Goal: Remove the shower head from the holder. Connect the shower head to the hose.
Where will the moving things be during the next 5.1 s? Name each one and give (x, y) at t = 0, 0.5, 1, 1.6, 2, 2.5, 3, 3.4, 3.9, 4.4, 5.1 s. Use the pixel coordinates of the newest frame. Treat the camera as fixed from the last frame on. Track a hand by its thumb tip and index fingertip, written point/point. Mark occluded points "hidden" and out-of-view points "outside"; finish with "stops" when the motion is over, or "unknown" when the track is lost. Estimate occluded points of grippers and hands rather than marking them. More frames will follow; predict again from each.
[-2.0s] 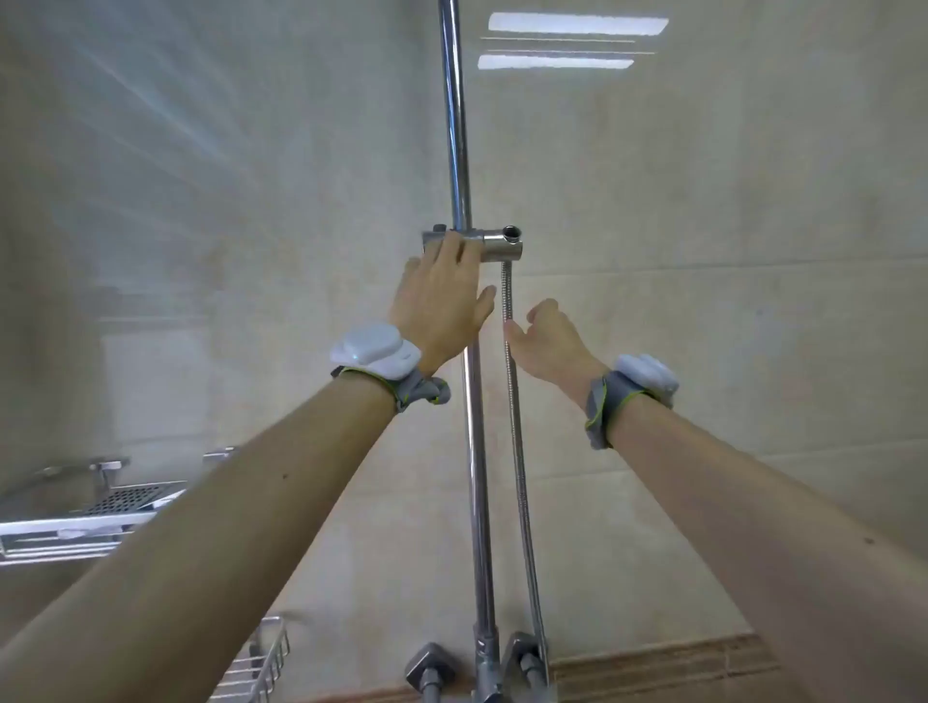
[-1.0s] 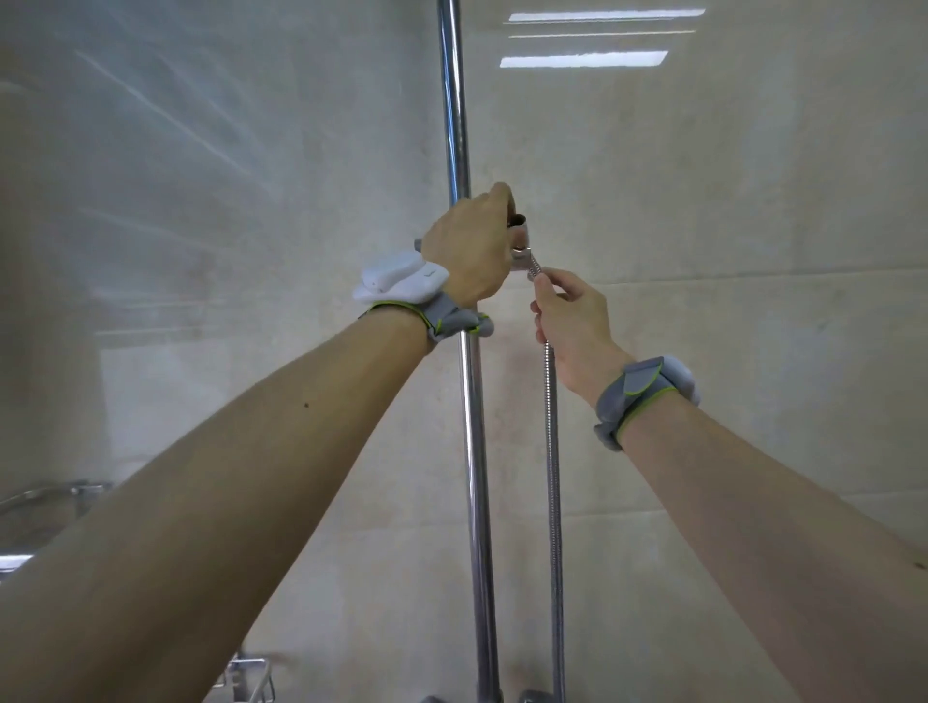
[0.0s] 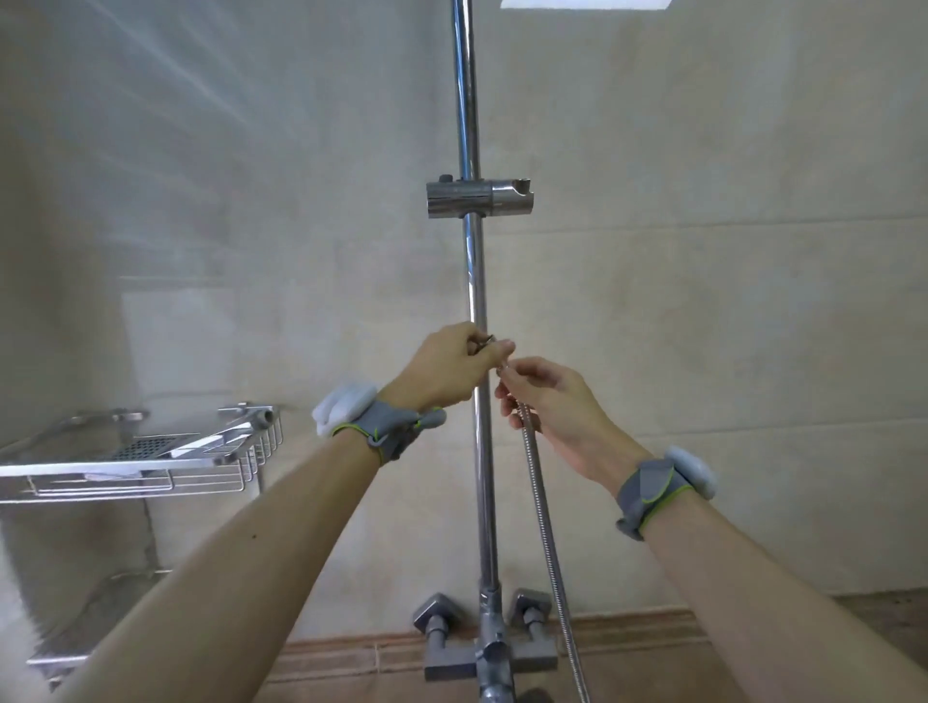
square chrome shower head: (196, 444) (196, 444) (196, 444) (195, 438) (211, 410) (268, 419) (304, 465) (338, 427) (293, 384) (235, 350) (240, 339)
flexible metal shower hose: (544, 522) (473, 560) (444, 558) (440, 568) (442, 574) (465, 567) (488, 573) (480, 576) (489, 595) (463, 596) (432, 602)
left hand: (510, 336)/(492, 353) (403, 372)/(389, 399) (300, 422)/(291, 430) (253, 427)/(250, 420) (264, 399)/(265, 376) (345, 433)/(370, 416) (401, 455)/(411, 424) (410, 450)/(398, 477) (350, 378)/(350, 386) (298, 339)/(304, 353) (311, 328)/(311, 350)
right hand: (500, 372)/(497, 375) (388, 398)/(392, 423) (356, 408)/(355, 438) (345, 429)/(345, 455) (346, 423)/(352, 451) (408, 375)/(397, 414) (450, 424)/(444, 436) (460, 421)/(455, 428) (411, 431)/(433, 463) (363, 457)/(374, 439) (351, 442)/(344, 477)

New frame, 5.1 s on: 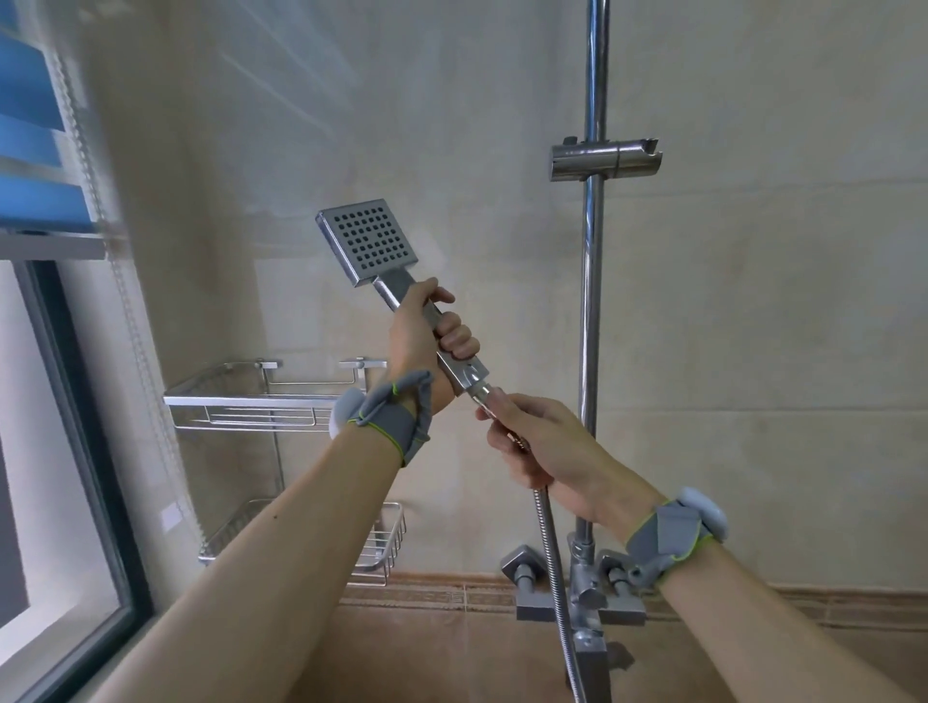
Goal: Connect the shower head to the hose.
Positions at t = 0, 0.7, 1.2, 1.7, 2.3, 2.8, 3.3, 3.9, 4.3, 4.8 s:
square chrome shower head: (399, 290) (390, 310) (393, 304) (390, 317) (397, 308) (396, 318) (401, 314) (414, 297) (415, 294) (426, 289)
flexible metal shower hose: (550, 539) (591, 549) (567, 544) (584, 554) (571, 550) (567, 549) (589, 551) (552, 560) (551, 566) (548, 569)
left hand: (445, 285)/(447, 305) (430, 302)/(441, 320) (435, 297)/(441, 321) (435, 315)/(444, 333) (442, 306)/(444, 329) (432, 316)/(440, 336) (443, 307)/(446, 331) (456, 288)/(457, 322) (456, 286)/(457, 325) (466, 283)/(467, 320)
right hand: (488, 387)/(478, 419) (490, 392)/(506, 390) (491, 387)/(488, 405) (494, 398)/(498, 395) (495, 389)/(491, 405) (492, 395)/(494, 414) (486, 400)/(501, 430) (492, 389)/(475, 423) (496, 389)/(476, 434) (494, 395)/(478, 426)

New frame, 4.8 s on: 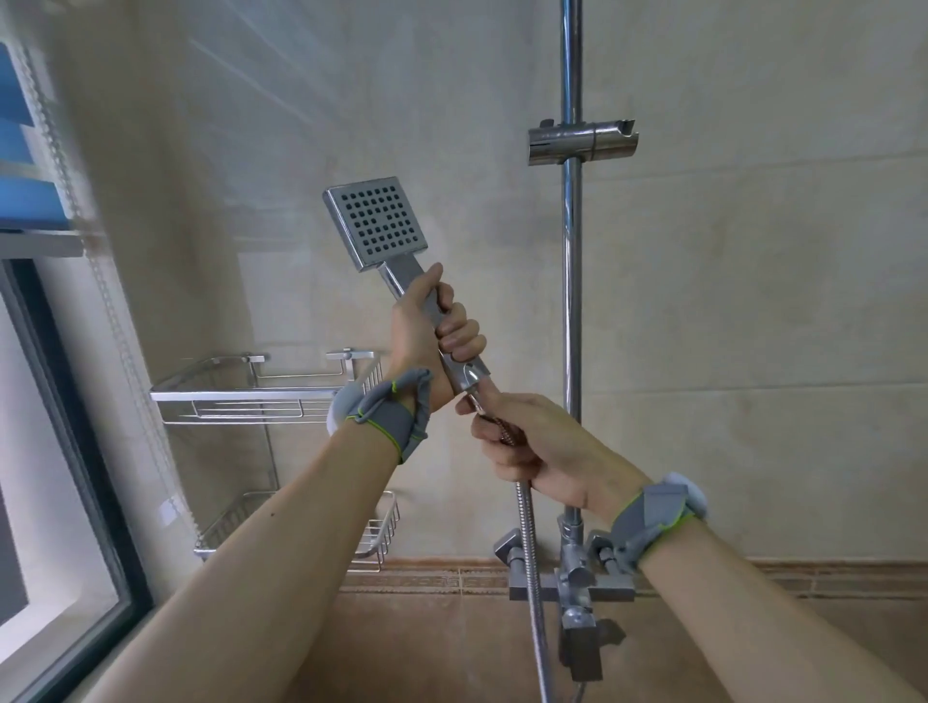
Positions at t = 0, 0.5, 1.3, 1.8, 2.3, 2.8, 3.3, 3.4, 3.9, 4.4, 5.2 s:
square chrome shower head: (405, 277) (407, 269) (411, 270) (413, 270) (409, 273) (413, 270) (409, 269) (413, 265) (413, 262) (411, 259) (422, 262)
left hand: (445, 270)/(446, 307) (448, 264)/(448, 300) (453, 262)/(453, 301) (454, 263)/(452, 302) (450, 265)/(450, 304) (454, 262)/(454, 301) (452, 258)/(452, 300) (456, 258)/(456, 300) (454, 255)/(454, 296) (453, 252)/(453, 296) (463, 256)/(460, 302)
right hand: (474, 380)/(459, 411) (470, 388)/(464, 413) (480, 381)/(467, 408) (475, 393)/(475, 411) (475, 385)/(478, 407) (480, 385)/(472, 412) (492, 361)/(475, 412) (486, 366)/(472, 413) (479, 385)/(470, 403) (476, 382)/(463, 413) (478, 390)/(463, 421)

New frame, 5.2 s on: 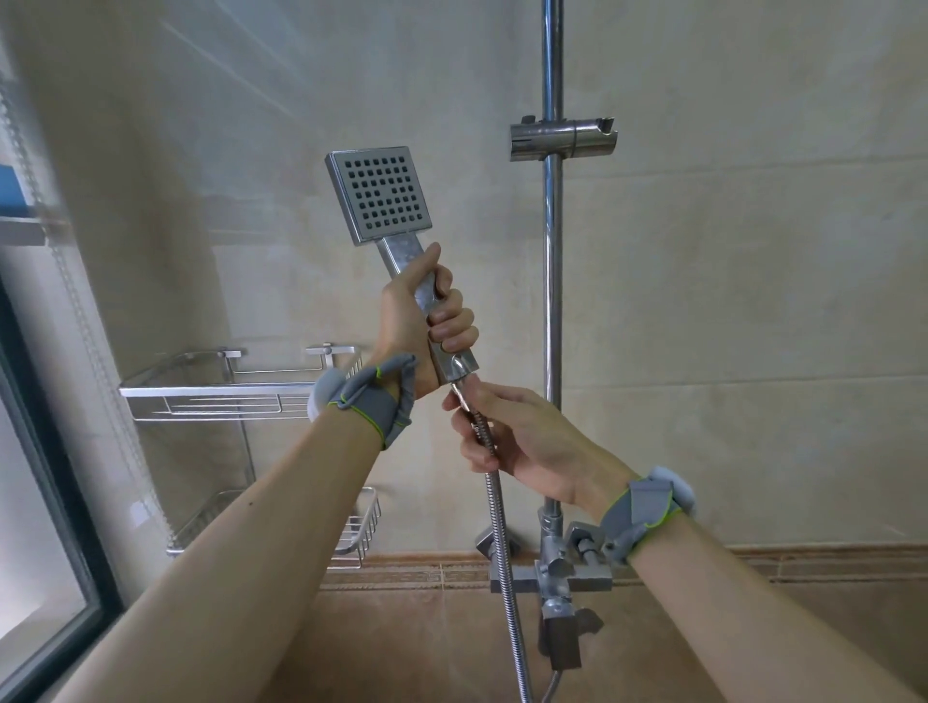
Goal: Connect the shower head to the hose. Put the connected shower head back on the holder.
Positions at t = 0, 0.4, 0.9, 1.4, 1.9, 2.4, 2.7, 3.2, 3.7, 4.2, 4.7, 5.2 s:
square chrome shower head: (403, 255) (405, 251) (417, 256) (446, 258) (450, 261) (451, 245) (436, 263) (443, 253) (447, 246) (450, 254) (422, 270) (471, 256)
flexible metal shower hose: (500, 542) (502, 541) (500, 546) (512, 549) (525, 546) (495, 546) (510, 548) (523, 549) (506, 549) (495, 552) (493, 549) (526, 529)
left hand: (445, 250)/(441, 295) (448, 246)/(444, 291) (457, 251)/(451, 296) (490, 265)/(476, 306) (494, 274)/(480, 307) (502, 272)/(476, 300) (478, 284)/(464, 306) (494, 275)/(474, 302) (497, 266)/(474, 299) (498, 277)/(466, 311) (473, 281)/(451, 313) (501, 272)/(518, 305)
right hand: (459, 383)/(445, 414) (465, 382)/(448, 411) (451, 402)/(445, 421) (452, 437)/(476, 421) (466, 393)/(482, 418) (442, 433)/(461, 421) (454, 394)/(468, 423) (472, 395)/(475, 414) (428, 406)/(464, 418) (435, 418)/(462, 430) (424, 416)/(452, 431) (472, 349)/(478, 349)

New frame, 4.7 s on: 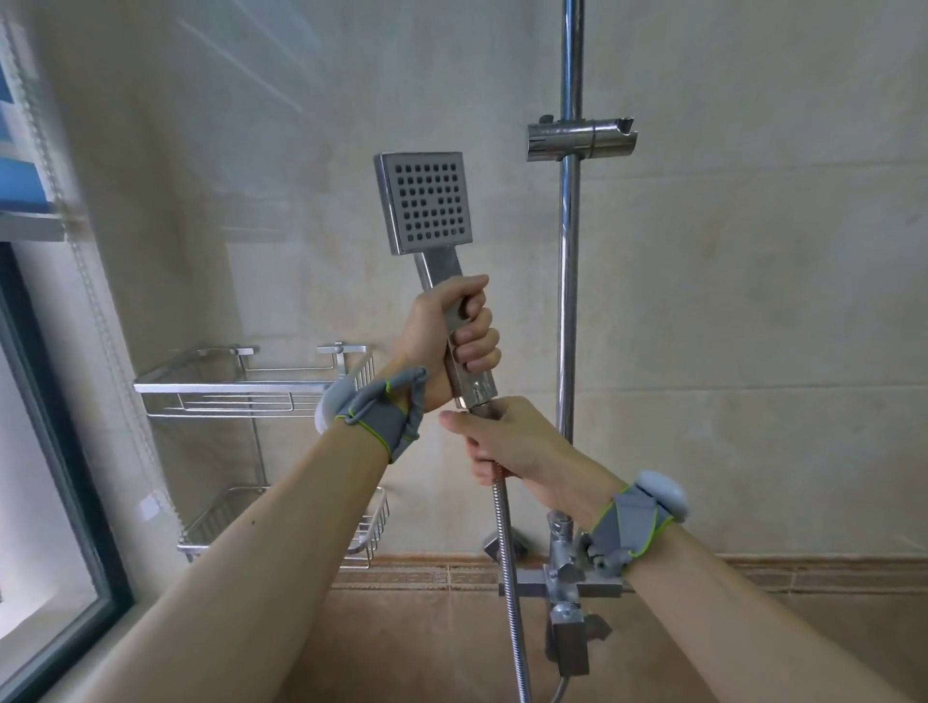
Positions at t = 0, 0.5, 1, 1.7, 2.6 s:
square chrome shower head: (438, 271) (488, 257) (573, 197) (685, 67) outside
flexible metal shower hose: (506, 554) (540, 534) (572, 502) (638, 416) (625, 356)
left hand: (490, 283)/(467, 314) (518, 274)/(533, 308) (586, 369)/(589, 390) (651, 293)/(654, 307) (622, 264)/(621, 270)
right hand: (438, 418)/(466, 434) (487, 351)/(493, 351) (551, 270)/(567, 277) (636, 179)/(640, 210) (646, 54)/(681, 61)

